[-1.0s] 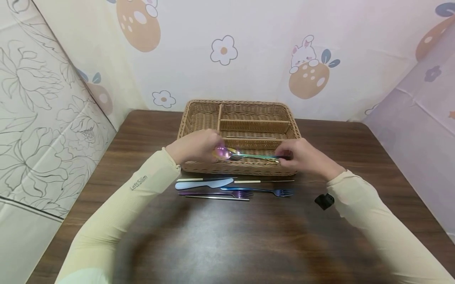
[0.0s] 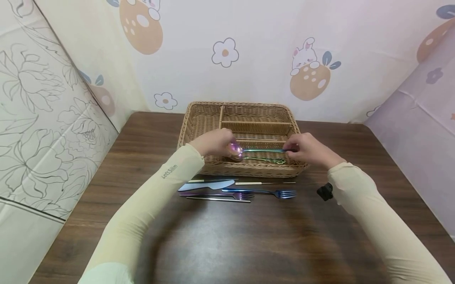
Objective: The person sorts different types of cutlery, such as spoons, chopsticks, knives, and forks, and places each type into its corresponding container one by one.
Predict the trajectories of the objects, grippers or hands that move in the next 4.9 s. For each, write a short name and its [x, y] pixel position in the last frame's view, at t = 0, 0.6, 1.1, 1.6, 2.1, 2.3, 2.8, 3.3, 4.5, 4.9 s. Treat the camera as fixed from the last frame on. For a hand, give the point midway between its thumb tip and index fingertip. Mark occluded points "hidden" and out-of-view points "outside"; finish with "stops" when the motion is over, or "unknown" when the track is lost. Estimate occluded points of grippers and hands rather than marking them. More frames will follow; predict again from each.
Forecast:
iridescent spoon with pink bowl: [259, 150] [259, 155] [259, 159] stops
left hand: [242, 152] [244, 158] [244, 159] [243, 159] [244, 160] [244, 160] [244, 159] [243, 159] [232, 157] [224, 172]
right hand: [293, 152] [290, 156] [287, 160] [286, 162] [285, 162] [285, 162] [286, 162] [286, 162] [287, 154] [285, 153]

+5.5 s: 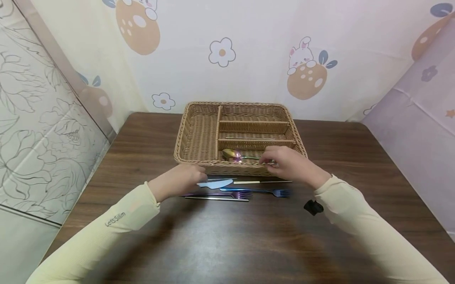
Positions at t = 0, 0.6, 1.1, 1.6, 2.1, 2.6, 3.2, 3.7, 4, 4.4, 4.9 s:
silver metal chopstick: [216, 199] [216, 199] [216, 199] [217, 199] [216, 200] [216, 201] [217, 197] [218, 191] [220, 185] [225, 177] [233, 168]
left hand: [208, 187] [199, 199] [198, 199] [198, 201] [197, 202] [198, 199] [197, 198] [200, 190] [200, 183] [203, 176] [211, 167]
right hand: [270, 166] [255, 188] [249, 198] [247, 202] [246, 203] [247, 203] [246, 200] [249, 192] [251, 184] [255, 179] [262, 170]

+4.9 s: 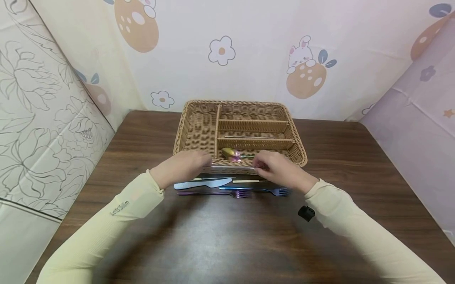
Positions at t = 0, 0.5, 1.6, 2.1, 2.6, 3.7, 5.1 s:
silver metal chopstick: [232, 167] [238, 157] [248, 139] [252, 131] [254, 125] [252, 121] [252, 133]
left hand: [211, 166] [217, 157] [226, 141] [230, 134] [233, 127] [233, 122] [231, 128]
right hand: [262, 169] [268, 160] [282, 140] [289, 132] [290, 125] [287, 121] [283, 132]

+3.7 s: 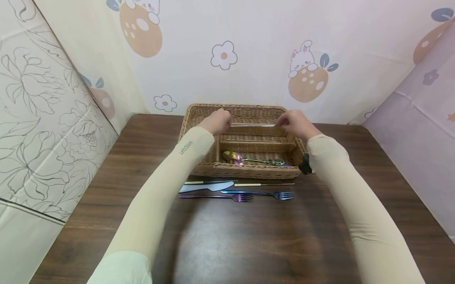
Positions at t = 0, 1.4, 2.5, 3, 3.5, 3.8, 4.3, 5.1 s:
silver metal chopstick: [254, 125] [254, 136] [253, 142] hidden hidden hidden hidden hidden
left hand: [235, 125] [232, 132] [233, 137] [235, 140] [233, 140] [234, 139] [233, 140] [231, 134]
right hand: [288, 124] [285, 135] [284, 139] [281, 141] [284, 141] [285, 140] [285, 140] [277, 136]

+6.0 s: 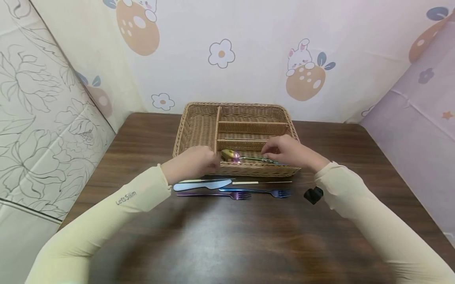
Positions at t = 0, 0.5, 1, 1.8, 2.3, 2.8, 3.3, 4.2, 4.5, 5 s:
purple fork: [215, 195] [215, 195] [215, 195] [215, 195] [215, 195] [216, 197] [220, 190] [230, 167] [236, 160] [244, 147]
left hand: [222, 172] [205, 187] [195, 195] [194, 197] [192, 196] [192, 197] [194, 193] [202, 170] [207, 162] [216, 148]
right hand: [271, 155] [263, 176] [258, 190] [254, 196] [254, 196] [255, 196] [260, 192] [272, 169] [278, 161] [285, 147]

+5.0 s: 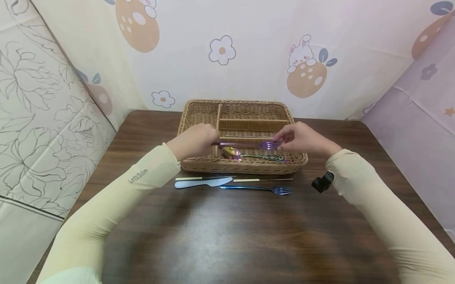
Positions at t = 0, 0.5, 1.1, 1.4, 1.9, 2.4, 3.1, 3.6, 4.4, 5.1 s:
purple fork: [245, 144] [249, 133] [250, 125] [250, 119] [252, 113] [254, 110] [253, 110] [253, 112] [251, 116] hidden
left hand: [217, 146] [226, 136] [227, 126] [231, 122] [235, 115] [235, 111] [234, 110] [234, 113] [235, 117] [240, 118]
right hand: [286, 145] [289, 133] [288, 122] [291, 115] [293, 108] [294, 107] [293, 107] [291, 111] [285, 114] [286, 113]

